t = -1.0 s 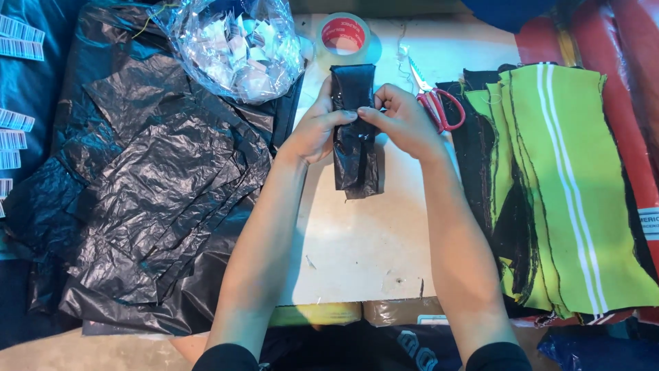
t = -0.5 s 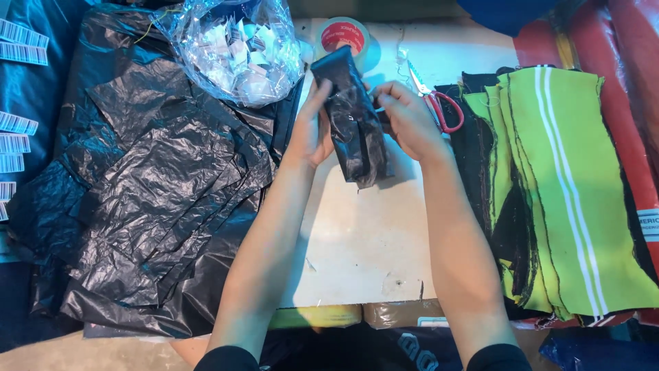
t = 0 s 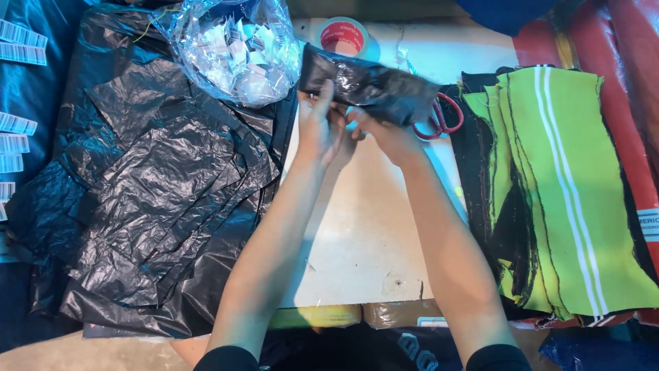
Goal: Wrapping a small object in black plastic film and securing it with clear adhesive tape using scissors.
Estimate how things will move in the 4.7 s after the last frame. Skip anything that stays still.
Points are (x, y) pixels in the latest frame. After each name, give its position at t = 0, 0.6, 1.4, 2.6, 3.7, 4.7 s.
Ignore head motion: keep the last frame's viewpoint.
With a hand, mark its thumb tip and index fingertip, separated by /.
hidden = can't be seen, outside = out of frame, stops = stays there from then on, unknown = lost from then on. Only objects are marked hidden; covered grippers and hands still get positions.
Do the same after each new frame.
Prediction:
small black plastic-wrapped package: (366, 86) (403, 87) (361, 114) (363, 132) (360, 136) (358, 128)
left hand: (328, 82)/(318, 79) (359, 93)/(364, 88) (364, 96)/(356, 104) (350, 103)/(354, 97) (354, 120)/(340, 88) (352, 97)/(329, 72)
right hand: (350, 106)/(352, 131) (411, 71)/(412, 88) (374, 95)/(377, 105) (370, 94)/(368, 107) (367, 121)/(372, 104) (361, 129)/(364, 120)

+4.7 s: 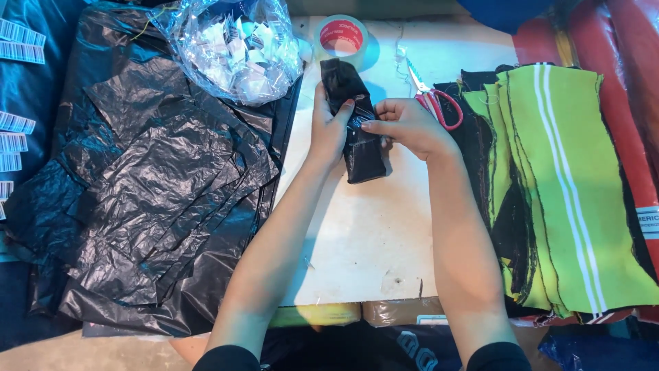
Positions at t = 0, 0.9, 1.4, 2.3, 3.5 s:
small black plastic-wrapped package: (358, 127) (363, 136) stops
left hand: (352, 96)/(330, 71) (352, 106)/(338, 67) (363, 111)/(341, 68) (361, 104)/(361, 89) (360, 105)/(366, 85)
right hand: (361, 127)/(364, 118) (368, 114)/(373, 114) (373, 105)/(379, 104) (376, 103)/(378, 96) (372, 89)/(373, 90)

